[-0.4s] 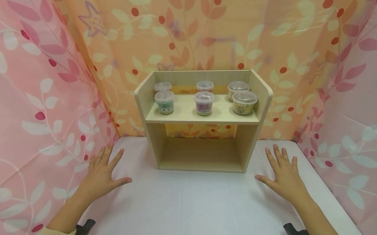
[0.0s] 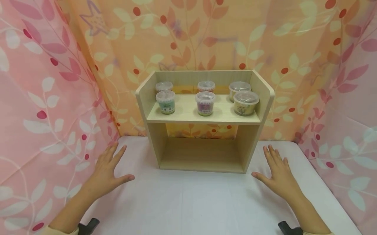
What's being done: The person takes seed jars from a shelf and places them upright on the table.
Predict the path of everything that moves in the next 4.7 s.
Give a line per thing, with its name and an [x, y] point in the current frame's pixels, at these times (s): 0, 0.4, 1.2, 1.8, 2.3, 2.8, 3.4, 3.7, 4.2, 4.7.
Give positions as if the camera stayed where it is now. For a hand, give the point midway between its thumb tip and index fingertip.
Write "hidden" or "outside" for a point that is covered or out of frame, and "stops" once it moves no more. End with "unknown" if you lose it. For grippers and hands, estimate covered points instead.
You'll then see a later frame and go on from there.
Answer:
seed jar with green label: [166, 102] [166, 102] [166, 102] [166, 102] [166, 102] [166, 102] [166, 102] [170, 105] [167, 124] [163, 151]
left hand: [128, 162] [130, 159] [143, 148] [157, 127] [166, 104] [166, 95] [166, 96] [170, 98] [167, 119] [162, 150]
right hand: [259, 162] [258, 157] [251, 154] [245, 155] [244, 157] stops

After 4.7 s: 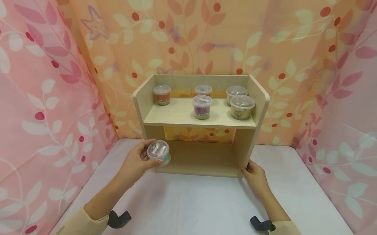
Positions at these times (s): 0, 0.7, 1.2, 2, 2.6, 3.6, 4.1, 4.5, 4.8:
seed jar with green label: [159, 153] [163, 173] [166, 177] stops
left hand: [158, 152] [162, 171] [165, 176] [164, 176] [166, 143] [164, 93] [168, 93] stops

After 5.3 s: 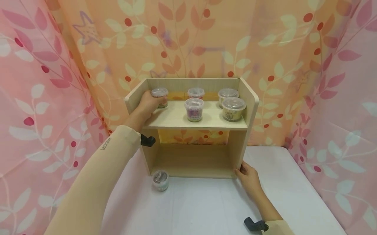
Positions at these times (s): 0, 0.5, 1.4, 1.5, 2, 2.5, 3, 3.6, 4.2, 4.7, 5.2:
seed jar with red label: [160, 98] [163, 100] [167, 102] [168, 104] [157, 127] [146, 148] [145, 172] [148, 192] [153, 199] stops
left hand: [161, 95] [165, 98] [170, 100] [171, 104] [158, 127] [147, 149] [146, 173] [148, 193] [152, 201] stops

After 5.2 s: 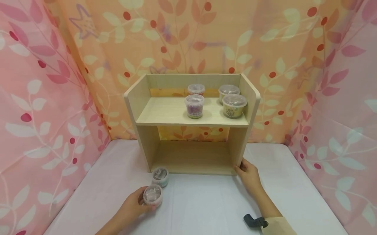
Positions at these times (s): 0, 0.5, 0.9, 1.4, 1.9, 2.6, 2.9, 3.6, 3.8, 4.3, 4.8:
seed jar with purple label: [194, 106] [194, 106] [194, 106] [194, 106] [194, 106] [194, 106] [194, 106] [194, 108] [193, 110] [192, 121] [193, 140]
left hand: [152, 200] [150, 195] [148, 177] [162, 148] [179, 114] [191, 98] [194, 100] [195, 101] [194, 103] [191, 116] [191, 136]

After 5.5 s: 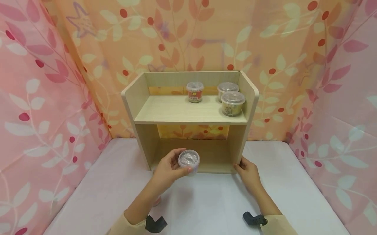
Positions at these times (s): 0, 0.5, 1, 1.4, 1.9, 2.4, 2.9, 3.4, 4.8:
seed jar with purple label: [189, 162] [190, 167] [191, 172] stops
left hand: [188, 160] [189, 166] [190, 171] [189, 172] [189, 172] [192, 167] [194, 152] [186, 106] [190, 83]

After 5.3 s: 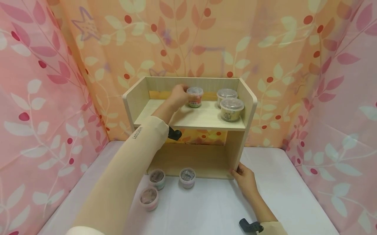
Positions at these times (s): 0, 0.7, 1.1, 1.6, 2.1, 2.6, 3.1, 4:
seed jar with red and yellow label: [194, 97] [192, 96] [189, 92] [190, 102] [191, 114] [190, 129] [188, 148] [187, 176]
left hand: [194, 93] [191, 89] [188, 86] [189, 96] [189, 110] [187, 125] [186, 147] [186, 174]

